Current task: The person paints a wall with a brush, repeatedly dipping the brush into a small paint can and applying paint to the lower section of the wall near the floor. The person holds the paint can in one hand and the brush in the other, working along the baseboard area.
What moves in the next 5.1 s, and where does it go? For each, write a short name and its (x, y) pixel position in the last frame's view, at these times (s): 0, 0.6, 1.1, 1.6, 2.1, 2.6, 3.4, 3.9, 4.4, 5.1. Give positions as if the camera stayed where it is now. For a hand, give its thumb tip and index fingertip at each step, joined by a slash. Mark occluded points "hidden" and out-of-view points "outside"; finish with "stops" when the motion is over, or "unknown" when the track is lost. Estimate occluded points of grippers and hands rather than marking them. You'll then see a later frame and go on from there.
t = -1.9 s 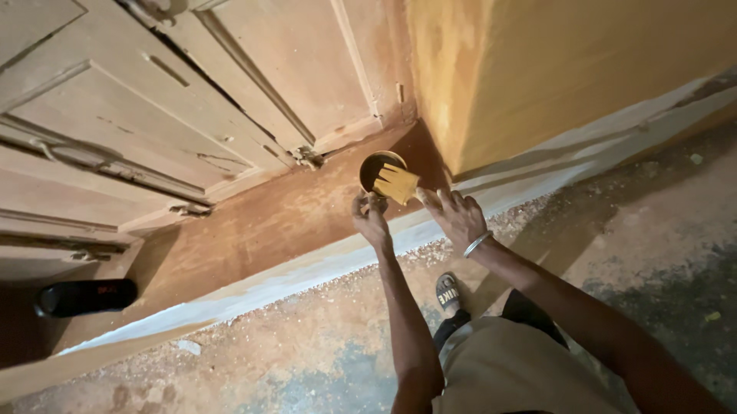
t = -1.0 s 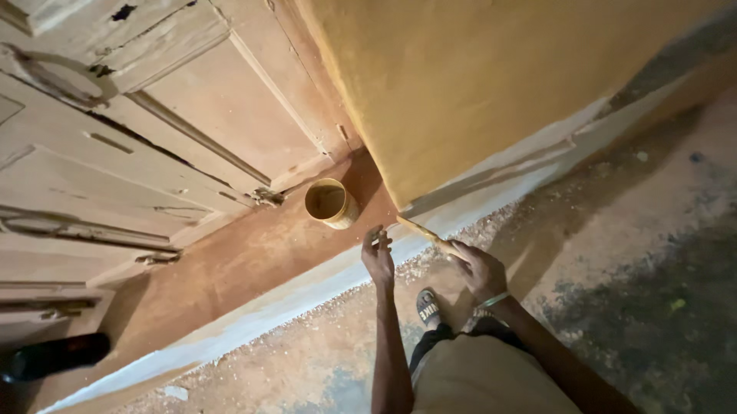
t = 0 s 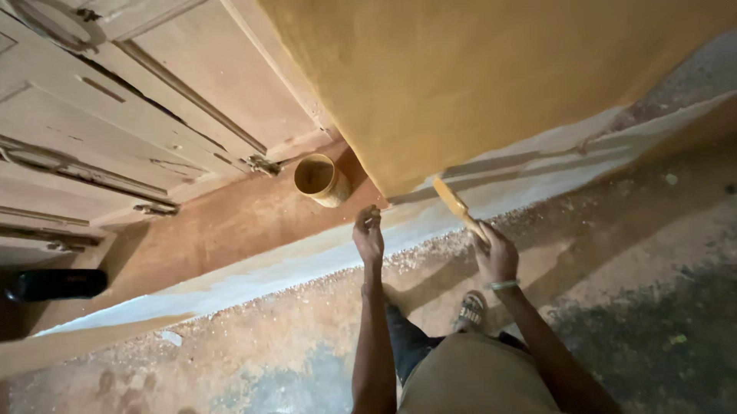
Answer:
paintbrush with wooden handle: (458, 208) (505, 200) (414, 238) (501, 202) (407, 241) (507, 198) (521, 193) (425, 225) (596, 166) (674, 143)
left hand: (376, 215)/(372, 210) (390, 213)/(387, 207) (368, 228)/(365, 221) (393, 219)/(390, 212) (367, 226)/(366, 218) (388, 228)/(380, 217) (386, 218)/(383, 211) (412, 201)/(409, 194) (492, 186)/(488, 180) (537, 171)/(535, 165)
right hand: (471, 237)/(478, 224) (506, 224)/(517, 212) (425, 267)/(427, 243) (501, 230)/(510, 212) (423, 266)/(425, 244) (504, 228)/(513, 214) (509, 222)/(524, 206) (443, 255)/(439, 233) (586, 195)/(600, 177) (660, 175)/(681, 157)

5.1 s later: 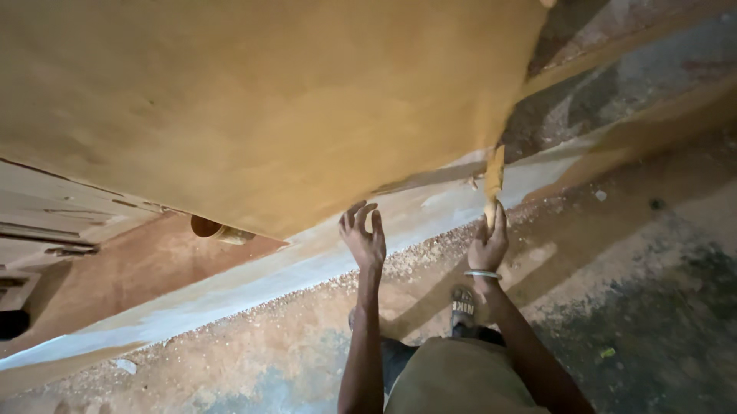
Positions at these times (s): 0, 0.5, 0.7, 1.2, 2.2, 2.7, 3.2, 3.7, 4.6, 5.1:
paintbrush with wooden handle: (493, 185) (388, 220) (461, 190) (382, 230) (469, 189) (423, 215) (539, 168) (464, 198) (522, 173) (382, 226)
left hand: (376, 213)/(374, 207) (353, 220)/(342, 211) (367, 219)/(359, 208) (348, 225)/(339, 215) (389, 207)/(384, 195) (387, 205)/(382, 195) (425, 194)/(424, 184) (436, 189)/(434, 181) (401, 202)/(396, 192) (356, 212)/(350, 204)
right hand: (483, 216)/(498, 200) (404, 245)/(405, 226) (460, 221)/(471, 201) (399, 249)/(399, 228) (473, 219)/(480, 200) (433, 234)/(435, 211) (526, 201)/(545, 184) (477, 221)/(480, 203) (517, 203)/(533, 186) (402, 251)/(401, 229)

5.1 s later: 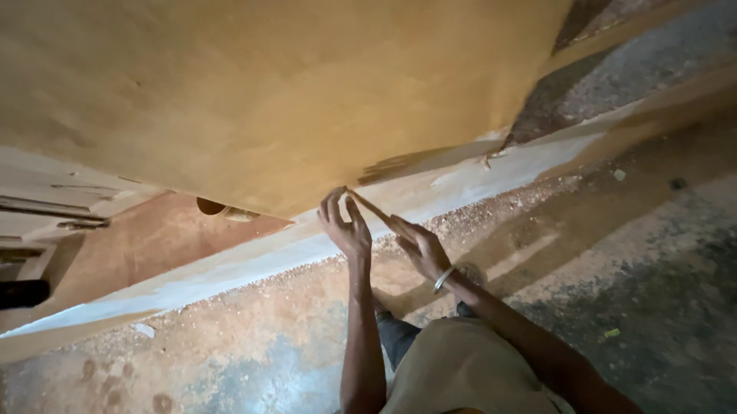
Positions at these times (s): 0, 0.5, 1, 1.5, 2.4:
paintbrush with wooden handle: (378, 213) (461, 174) (431, 199) (410, 225) (437, 222)
left hand: (350, 199)/(345, 191) (349, 202)/(346, 192) (370, 190)/(368, 175) (401, 178)/(397, 167) (441, 164)/(438, 149)
right hand: (398, 238)/(397, 216) (452, 205)/(462, 188) (432, 223)/(444, 204) (412, 241)/(411, 219) (434, 228)/(431, 205)

